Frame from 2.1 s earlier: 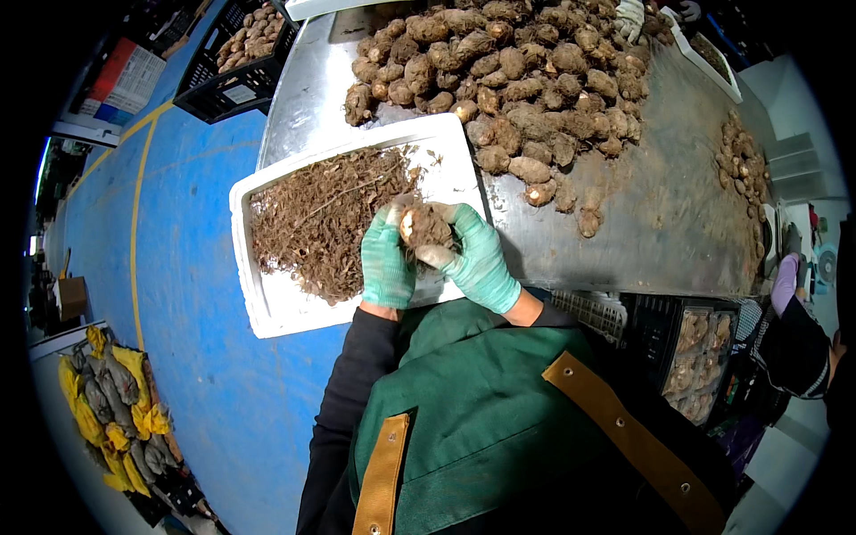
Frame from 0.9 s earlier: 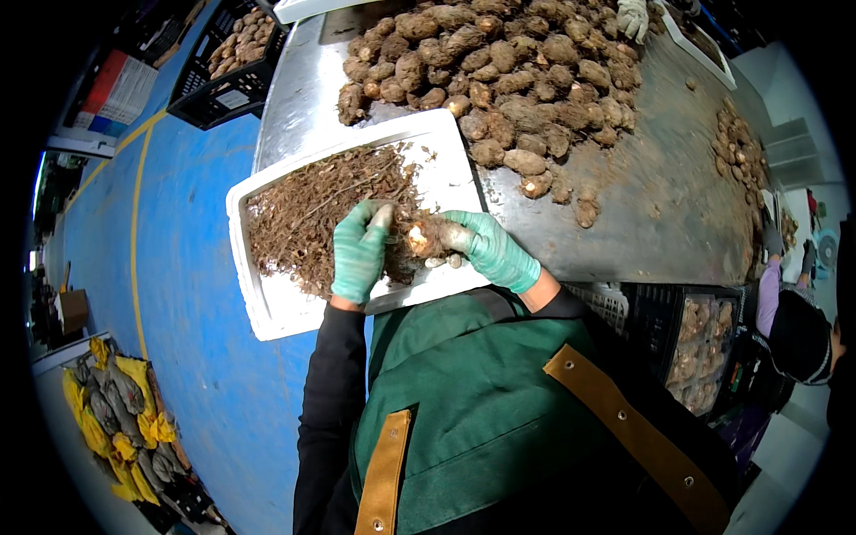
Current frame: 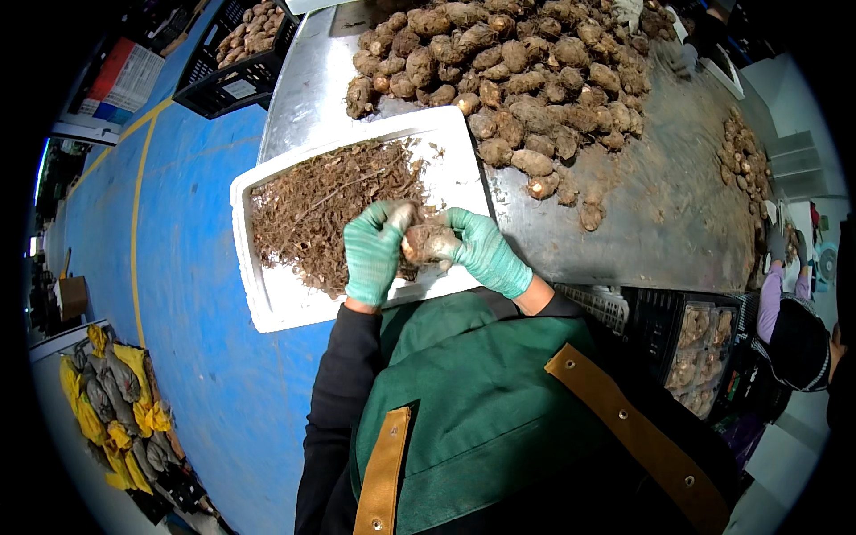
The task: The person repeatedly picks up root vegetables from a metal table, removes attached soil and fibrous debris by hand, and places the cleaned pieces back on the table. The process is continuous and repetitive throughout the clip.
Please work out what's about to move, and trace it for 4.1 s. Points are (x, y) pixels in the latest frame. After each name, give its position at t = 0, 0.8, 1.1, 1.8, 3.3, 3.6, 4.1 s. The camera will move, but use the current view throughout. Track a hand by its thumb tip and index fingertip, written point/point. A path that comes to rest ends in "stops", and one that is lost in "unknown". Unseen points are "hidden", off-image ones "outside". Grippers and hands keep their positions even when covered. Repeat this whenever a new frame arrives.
large round taro root: (424, 242) (426, 210) (416, 223) (429, 221) (432, 225) (438, 226) (550, 178)
left hand: (406, 214)/(409, 207) (394, 219)/(402, 205) (431, 243)/(406, 201) (404, 223)/(403, 206) (428, 228)/(414, 197) (380, 208)/(383, 209) (384, 194)/(390, 206)
right hand: (428, 239)/(426, 227) (429, 237)/(431, 196) (428, 217)/(419, 204) (432, 223)/(414, 212) (428, 245)/(432, 181) (438, 254)/(441, 195) (554, 203)/(553, 167)

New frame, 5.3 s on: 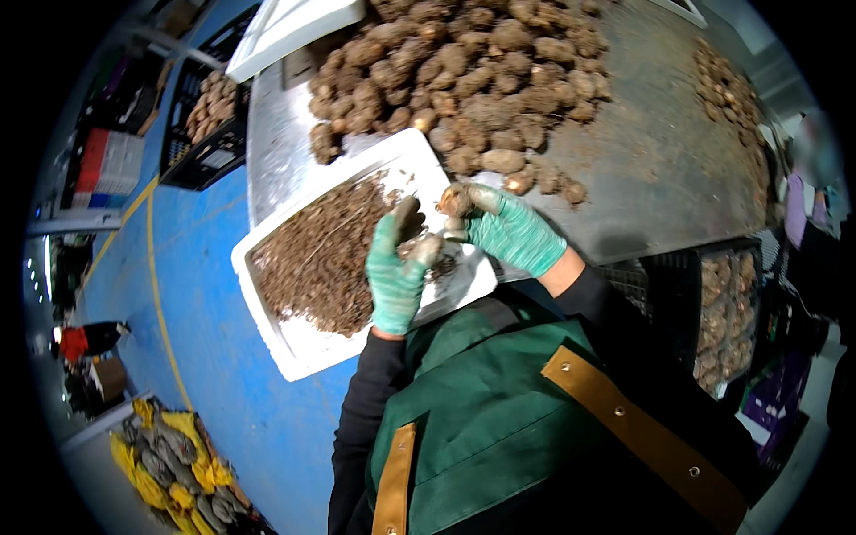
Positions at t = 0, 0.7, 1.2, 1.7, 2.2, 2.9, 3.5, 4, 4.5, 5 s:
small round taro root: (455, 202) (409, 208) (405, 237) (404, 252) (405, 260) (394, 250) (391, 260) (398, 257) (413, 243) (451, 252)
left hand: (432, 233)/(416, 207) (373, 252)/(377, 249) (379, 236)/(389, 240) (377, 241)/(389, 241) (379, 246)/(390, 244) (393, 258)/(382, 232) (395, 267)/(377, 238) (363, 245)/(369, 233) (394, 246)/(412, 238) (412, 226)/(415, 231)
right hand: (481, 193)/(452, 194) (434, 196)/(413, 203) (420, 233)/(404, 226) (416, 266)/(405, 233) (419, 276)/(405, 243) (415, 252)/(403, 241) (425, 226)/(418, 231) (412, 264)/(406, 238) (421, 268)/(417, 222) (453, 269)/(446, 232)

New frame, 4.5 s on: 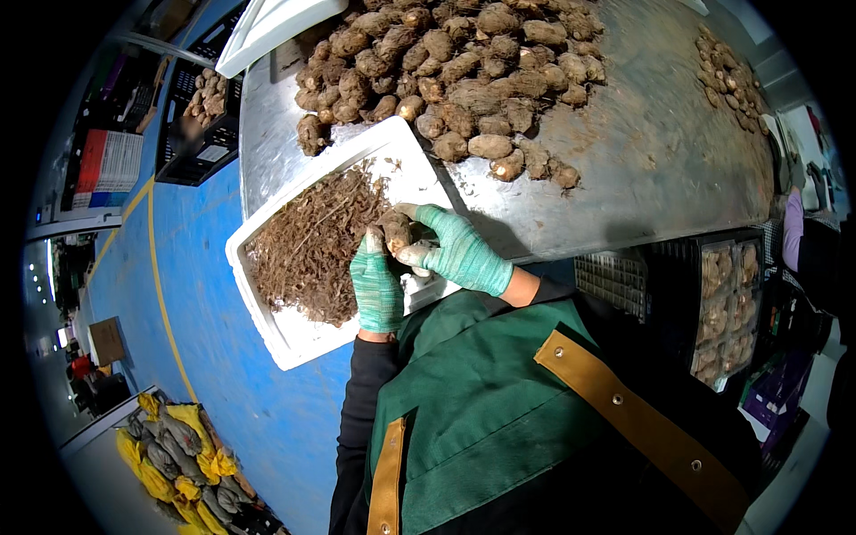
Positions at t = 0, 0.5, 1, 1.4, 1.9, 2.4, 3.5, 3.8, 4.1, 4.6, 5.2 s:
small round taro root: (395, 231) (429, 240) hidden hidden hidden hidden hidden hidden hidden hidden hidden
knobbly two-lobed taro root: (564, 175) (564, 175) (564, 175) (561, 176) (441, 204) (370, 237) (388, 225) (382, 239) (383, 243) (356, 249) (374, 261)
left hand: (376, 235)/(396, 227) (395, 215)/(399, 219) (390, 233)/(393, 221) (398, 230)/(401, 220) (417, 239)/(390, 210) (362, 242)/(357, 217) (377, 242)/(376, 237) (374, 245)/(371, 221) (377, 243)/(376, 227) (335, 264)/(336, 234) (344, 242)/(348, 233)
right hand: (403, 257)/(401, 210) (434, 257)/(428, 220) (678, 109)/(670, 112) (549, 186)/(569, 158) (458, 200)/(430, 193) (387, 245)/(384, 229) (397, 243)/(417, 223) (392, 256)/(406, 232) (395, 246)/(397, 232) (399, 226)/(394, 225) (394, 270)/(388, 244)

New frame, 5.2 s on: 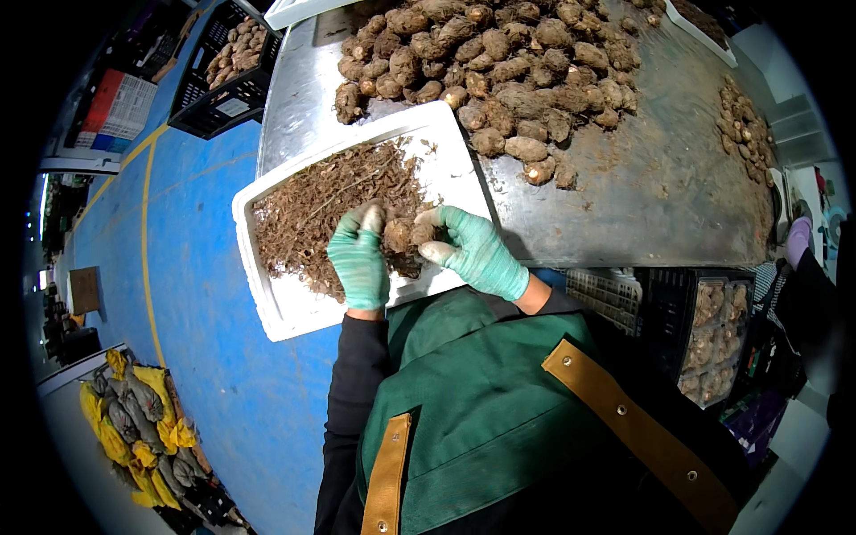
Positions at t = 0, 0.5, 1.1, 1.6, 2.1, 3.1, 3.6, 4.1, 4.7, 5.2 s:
knobbly two-lobed taro root: (405, 234) (421, 220) (425, 220) (421, 213) (427, 212) (437, 224) (438, 215) (438, 218) (442, 220) (435, 213)
left hand: (373, 211)/(377, 203) (392, 221)/(393, 211) (396, 215)/(395, 212) (399, 223)/(394, 213) (375, 212)/(374, 213) (413, 220)/(409, 217) (437, 236)/(432, 213) (402, 228)/(406, 213) (401, 225)/(402, 214) (399, 220)/(400, 216)
right hand: (423, 247)/(419, 221) (437, 231)/(436, 215) (439, 228)/(440, 225) (431, 233)/(437, 214) (447, 219)/(440, 218) (444, 221)/(428, 226) (443, 219)/(429, 218) (451, 217)/(432, 216) (450, 223)/(432, 215) (451, 223)/(432, 198)

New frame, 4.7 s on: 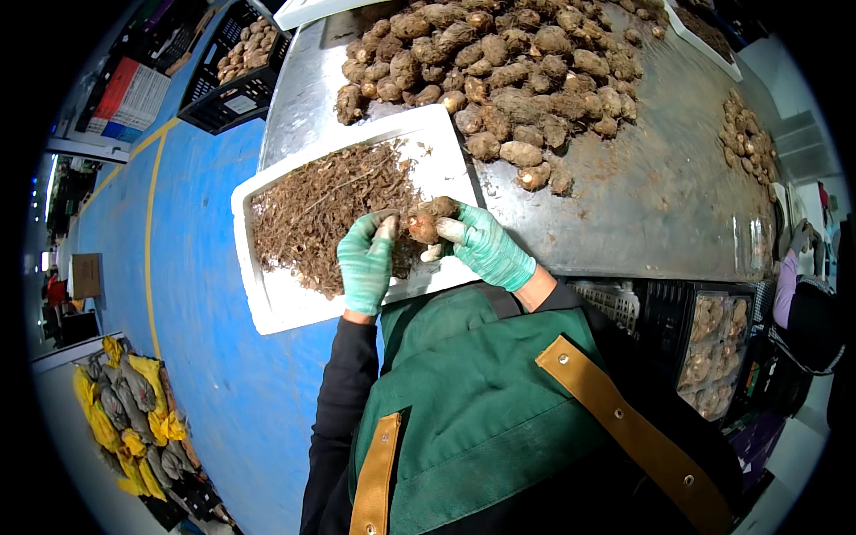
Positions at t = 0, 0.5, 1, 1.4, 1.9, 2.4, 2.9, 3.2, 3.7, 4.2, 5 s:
knobbly two-lobed taro root: (429, 221) (424, 214) (431, 209) (428, 220) (431, 214) (419, 219) (410, 232) (394, 225) (411, 219) (429, 210) (444, 196)
left hand: (390, 225)/(392, 214) (388, 220)/(390, 217) (401, 213)/(397, 212) (406, 202)/(410, 202) (403, 209)/(399, 208) (388, 209)/(392, 211) (422, 248)/(401, 209) (389, 238)/(384, 206) (377, 210)/(388, 205) (396, 216)/(397, 209) (424, 205)/(422, 187)
right hand: (437, 224)/(420, 216) (437, 224)/(421, 198) (433, 226)/(432, 192) (427, 236)/(427, 208) (431, 226)/(430, 201) (424, 237)/(430, 210) (423, 232)/(421, 218) (429, 210)/(424, 211) (417, 235)/(417, 198) (430, 239)/(436, 198) (463, 185)/(438, 192)

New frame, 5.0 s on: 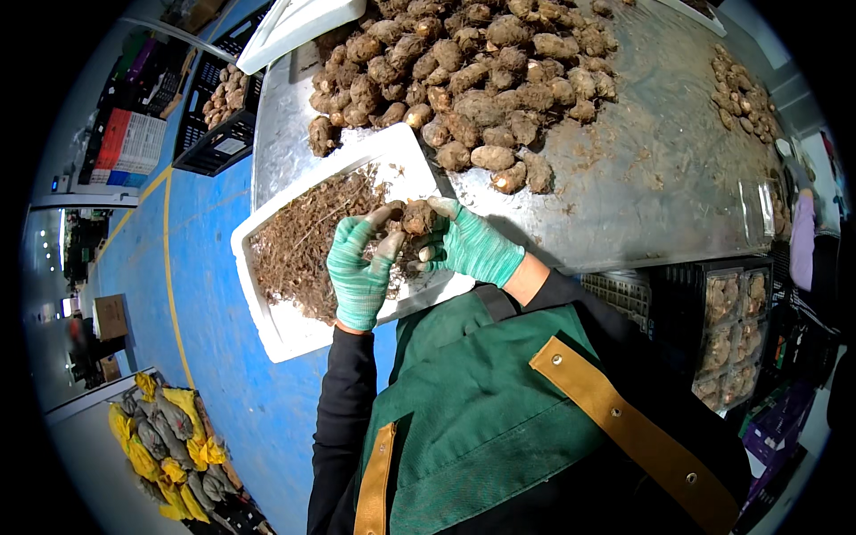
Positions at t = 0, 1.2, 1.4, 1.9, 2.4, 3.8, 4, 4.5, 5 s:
knobbly two-lobed taro root: (415, 217) (440, 207) (439, 217) (648, 165) hidden hidden hidden hidden hidden
elongated hairy taro root: (538, 174) (538, 174) (538, 174) (538, 174) (538, 174) (403, 237) (403, 237) (394, 238) (408, 228)
left hand: (393, 231)/(388, 213) (384, 227)/(392, 222) (405, 214)/(411, 201) (359, 237)/(367, 229) (374, 245)/(380, 235) (359, 236)/(371, 232) (359, 239)/(371, 226) (350, 246)/(355, 229) (357, 256)/(361, 254)
right hand: (434, 203)/(411, 212) (463, 190)/(428, 207) (459, 195)/(438, 220) (656, 157)/(657, 171) (546, 159)/(564, 147) (380, 255)/(392, 225) (385, 254)/(394, 224) (382, 261)/(386, 224) (391, 243)/(397, 218)

